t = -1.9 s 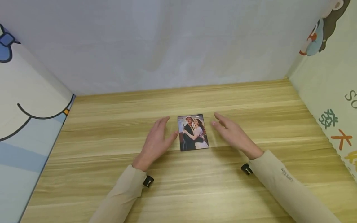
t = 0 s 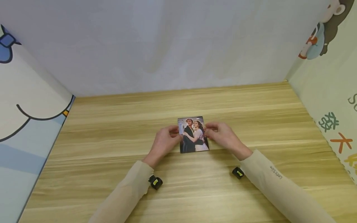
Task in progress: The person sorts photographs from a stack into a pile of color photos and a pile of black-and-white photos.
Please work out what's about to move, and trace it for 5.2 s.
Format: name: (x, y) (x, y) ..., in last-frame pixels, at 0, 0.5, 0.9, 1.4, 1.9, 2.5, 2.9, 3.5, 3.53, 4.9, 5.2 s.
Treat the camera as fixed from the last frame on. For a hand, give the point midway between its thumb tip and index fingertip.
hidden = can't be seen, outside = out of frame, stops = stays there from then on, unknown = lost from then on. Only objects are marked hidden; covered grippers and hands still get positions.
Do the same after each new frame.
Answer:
color photo of an embracing couple: (193, 134) (193, 134) (193, 132) (193, 129) (197, 128) (205, 126) (213, 126) (225, 126) (225, 127) (233, 133) (233, 133)
left hand: (178, 131) (179, 131) (179, 130) (177, 127) (180, 125) (189, 126) (196, 125) (206, 126) (207, 126) (218, 134) (217, 136)
right hand: (202, 127) (201, 128) (202, 127) (204, 124) (207, 123) (214, 122) (221, 122) (233, 122) (234, 122) (238, 127) (237, 128)

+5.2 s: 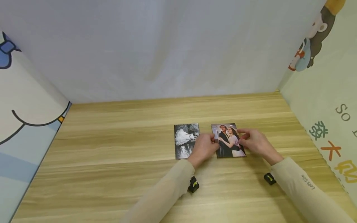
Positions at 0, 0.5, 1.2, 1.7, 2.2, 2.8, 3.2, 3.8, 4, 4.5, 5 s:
left hand: (213, 143) (211, 144) (212, 133) (201, 128) (177, 125) (165, 130) (168, 133) (172, 135) (173, 135) (176, 136) (177, 137)
right hand: (232, 135) (232, 135) (232, 130) (229, 124) (224, 124) (210, 130) (202, 132) (197, 134) (196, 134) (194, 135) (193, 135)

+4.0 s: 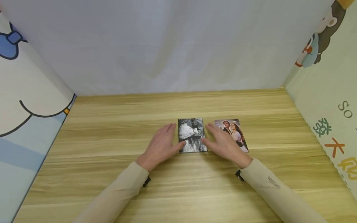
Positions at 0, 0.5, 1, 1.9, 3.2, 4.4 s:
black-and-white photo of a white gown: (192, 135) (192, 135) (192, 135) (191, 133) (190, 126) (175, 123)
left hand: (178, 131) (180, 132) (181, 133) (180, 132) (175, 125) (159, 124)
right hand: (200, 130) (198, 131) (197, 131) (197, 131) (201, 124) (187, 120)

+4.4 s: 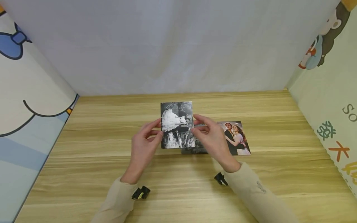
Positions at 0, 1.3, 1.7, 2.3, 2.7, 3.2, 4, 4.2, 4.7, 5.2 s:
black-and-white photo of a white gown: (177, 125) (158, 128) (155, 130) (153, 133) (152, 135) (152, 137) (152, 139) stops
left hand: (161, 125) (144, 128) (141, 129) (139, 131) (138, 133) (139, 135) (140, 137) (140, 137) (139, 134) (146, 133)
right hand: (190, 122) (170, 125) (168, 126) (165, 128) (163, 130) (163, 131) (163, 134) (163, 138) (163, 133) (168, 132)

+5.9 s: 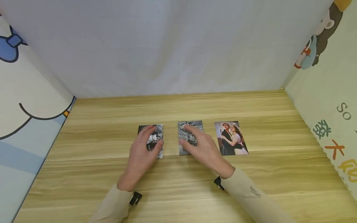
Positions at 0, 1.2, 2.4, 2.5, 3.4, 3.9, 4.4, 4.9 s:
left hand: (158, 133) (182, 133) (184, 135) (184, 135) (182, 133) (180, 132) stops
right hand: (179, 131) (199, 132) (198, 133) (198, 133) (198, 132) (199, 132) (200, 131) (202, 131)

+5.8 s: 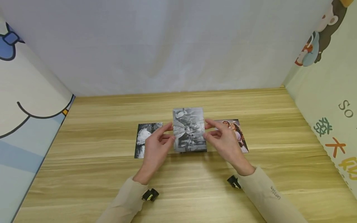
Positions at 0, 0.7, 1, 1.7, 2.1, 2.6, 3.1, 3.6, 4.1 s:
black-and-white photo of a crowd: (189, 129) (184, 128) (182, 128) (174, 128) (169, 128) (162, 129) (157, 130) (154, 132) (151, 132)
left hand: (172, 129) (167, 129) (165, 128) (158, 128) (153, 128) (146, 129) (142, 130) (140, 130) (137, 130)
right hand: (200, 126) (195, 126) (193, 126) (186, 126) (182, 125) (175, 126) (171, 127) (167, 128) (164, 128)

